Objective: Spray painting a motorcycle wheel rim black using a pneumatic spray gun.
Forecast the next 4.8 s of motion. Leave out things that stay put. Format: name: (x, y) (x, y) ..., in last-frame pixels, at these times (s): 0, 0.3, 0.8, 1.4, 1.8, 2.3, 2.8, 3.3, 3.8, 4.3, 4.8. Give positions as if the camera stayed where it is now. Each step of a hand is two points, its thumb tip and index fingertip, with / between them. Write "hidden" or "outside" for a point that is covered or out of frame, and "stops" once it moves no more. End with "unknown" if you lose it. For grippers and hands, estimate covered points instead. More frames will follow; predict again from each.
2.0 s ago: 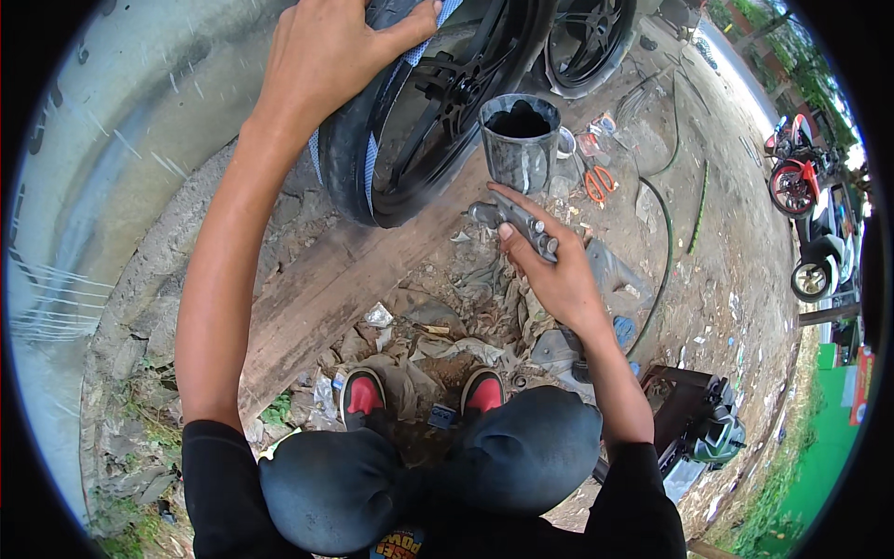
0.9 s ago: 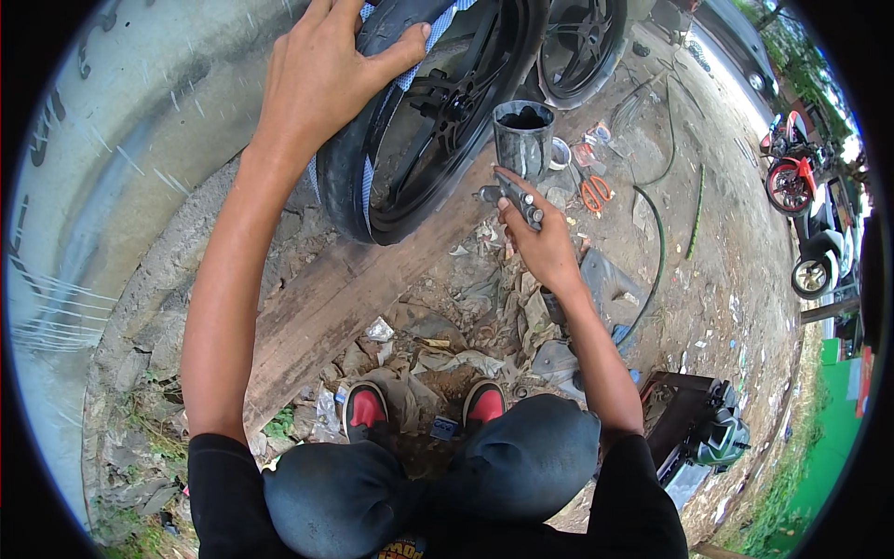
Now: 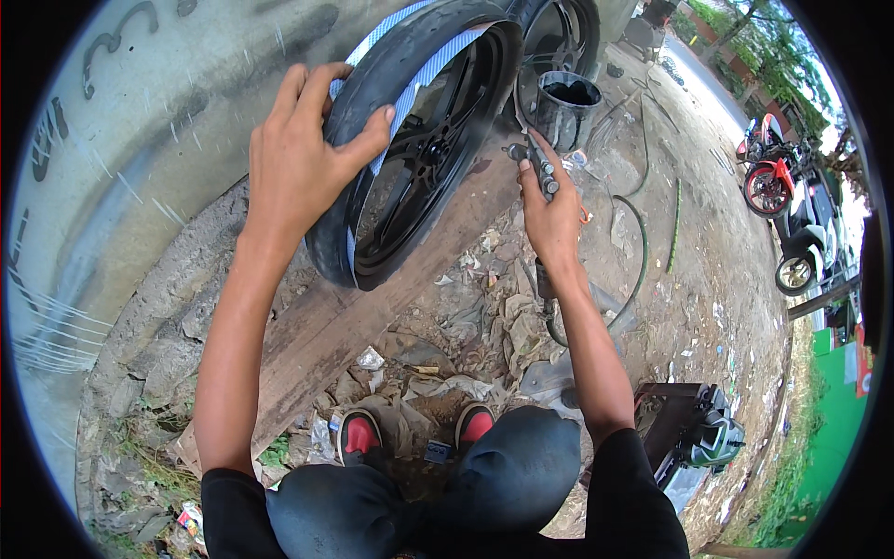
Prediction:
black motorcycle wheel with masked tire: (419, 147) (405, 153) (387, 169) (337, 242) (370, 203) (397, 196) (399, 195) (411, 190) stops
metal spray gun with paint cup: (550, 145) (582, 136) (539, 180) (519, 256) (565, 190) (570, 166) (530, 192) (535, 194) (585, 151) (608, 174) (590, 140)
left hand: (384, 113)/(349, 72) (358, 164)/(323, 116) (302, 217)/(265, 179) (316, 141)/(266, 100) (448, 37)/(397, 10) (484, 29)/(446, 13) (486, 29)/(453, 13) (491, 30)/(461, 15) (488, 23)/(459, 11) stops
right hand: (525, 169)/(532, 141) (547, 159)/(558, 124) (518, 211)/(527, 174) (500, 291)/(500, 255) (538, 225)/(546, 187) (537, 191)/(544, 153) (507, 227)/(511, 192) (511, 225)/(514, 192) (546, 181)/(558, 141) (545, 213)/(574, 151) (549, 164)/(563, 119)

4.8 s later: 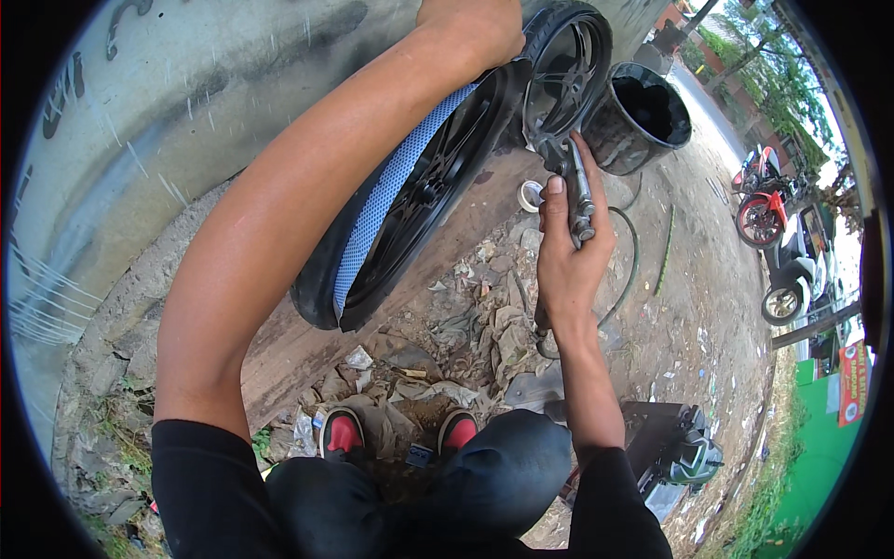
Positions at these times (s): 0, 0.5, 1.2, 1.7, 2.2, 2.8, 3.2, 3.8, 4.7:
black motorcycle wheel with masked tire: (413, 191) (416, 193) (367, 198) (332, 194) (339, 207) (439, 232) (448, 245) (433, 252) (313, 220)
metal spray gun with paint cup: (596, 162) (571, 181) (525, 319) (638, 290) (647, 292) (698, 294) (692, 292) (688, 277) (635, 267)
left hand: (509, 36)/(481, 22) (514, 40)/(481, 23) (395, 45)/(342, 30) (279, 70)/(262, 64) (257, 111)/(263, 80) (558, 151)/(549, 124) (534, 124)/(539, 129) (523, 135)/(560, 171) (284, 63)/(295, 19)
right hand: (556, 181)/(573, 141) (537, 204)/(550, 169) (494, 361)/(492, 331) (613, 321)/(627, 279) (630, 321)/(642, 282) (687, 320)/(698, 284) (680, 316)/(689, 281) (673, 308)/(686, 266) (618, 290)/(626, 254)

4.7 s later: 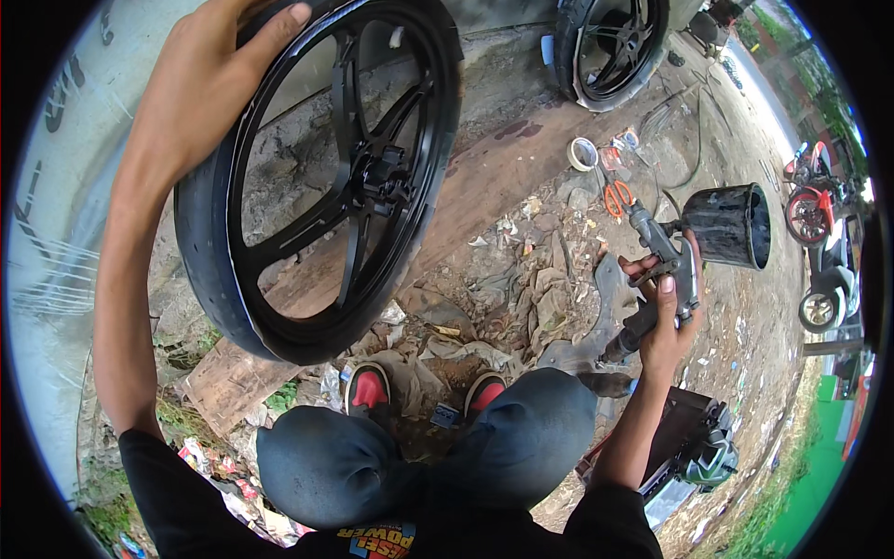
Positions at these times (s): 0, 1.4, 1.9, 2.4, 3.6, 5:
black motorcycle wheel with masked tire: (342, 175) (380, 115) (391, 117) stops
metal spray gun with paint cup: (687, 252) (574, 253) (594, 253) (526, 250) (500, 275) (512, 276)
plastic bottle of black paint: (605, 384) (605, 384) (605, 384) (605, 384) (626, 383) (625, 352)
blue bottle cap: (633, 386) (633, 386) (633, 386) (633, 386) (677, 384) (647, 300)
left hand: (292, 14)/outside outside (368, 51)/(383, 33) (515, 297)/(530, 282) (490, 306)/(512, 304) (499, 311)/(522, 305)
right hand: (667, 275)/(679, 235) (544, 291)/(551, 249) (559, 286)/(569, 249) (530, 308)/(540, 272) (682, 386)/(678, 372) (637, 314)/(653, 272)

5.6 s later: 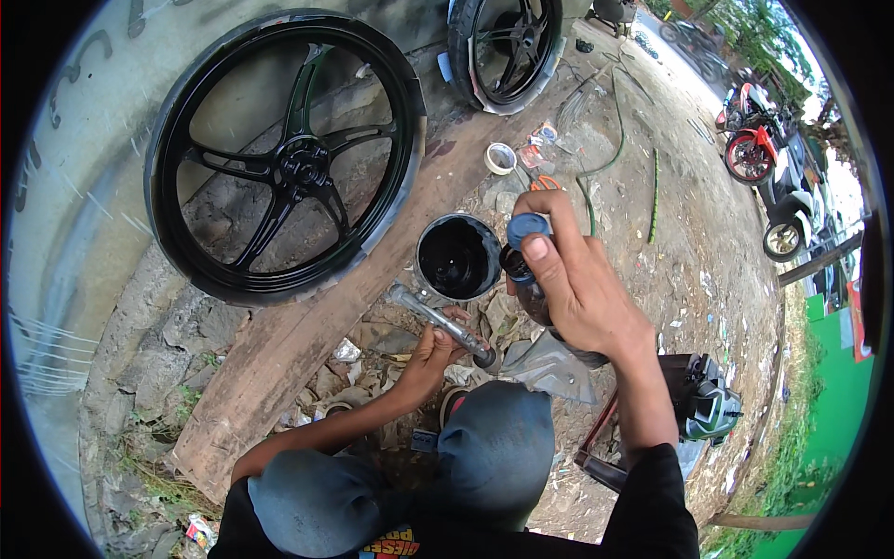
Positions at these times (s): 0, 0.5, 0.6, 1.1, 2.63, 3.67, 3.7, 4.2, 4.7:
metal spray gun with paint cup: (450, 293) (452, 305) (447, 304) (454, 311) (450, 310) (417, 297) (417, 296) (402, 296) (400, 297)
plastic bottle of black paint: (538, 296) (539, 297) (539, 300) (550, 305) (554, 302) (631, 297) (632, 298) (628, 271) (620, 260)
blue bottle cap: (528, 229) (509, 247) (507, 248) (514, 270) (520, 268) (674, 284) (675, 288) (664, 255) (657, 249)
left hand: (440, 328)/(460, 315) (448, 338)/(465, 331) (443, 338)/(463, 333) (450, 343)/(468, 336) (450, 343)/(467, 338) (429, 330)/(445, 318) (427, 329)/(445, 318) (422, 328)/(432, 316) (422, 328)/(435, 316)
right hand: (526, 236)/(524, 211) (500, 261)/(522, 234) (497, 265)/(520, 236) (503, 287)/(526, 258) (509, 289)/(533, 257) (679, 289)/(669, 264) (683, 296)/(670, 267) (662, 255)/(661, 246) (652, 242)/(651, 235)

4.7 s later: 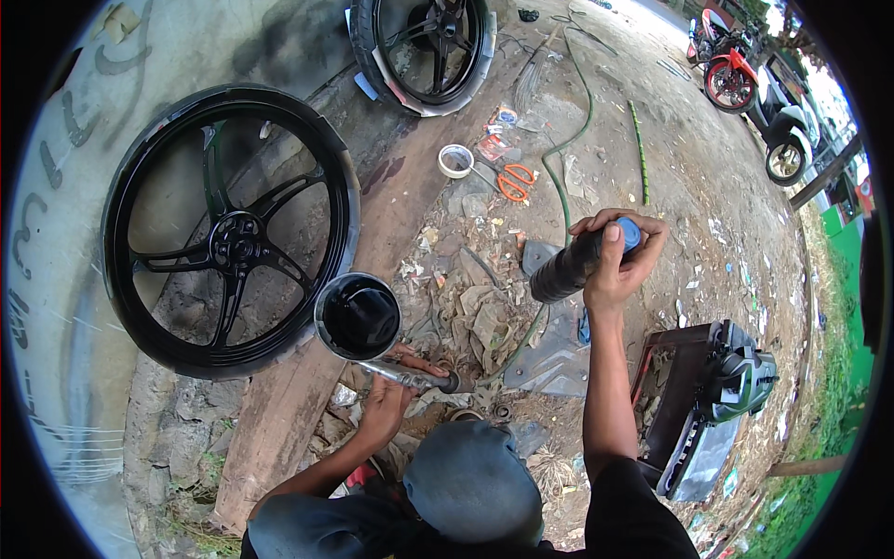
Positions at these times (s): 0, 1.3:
metal spray gun with paint cup: (369, 341) (387, 337)
plastic bottle of black paint: (574, 266) (502, 218)
blue bottle cap: (627, 233) (525, 187)
right hand: (621, 225)/(622, 214) (508, 172)/(519, 173)

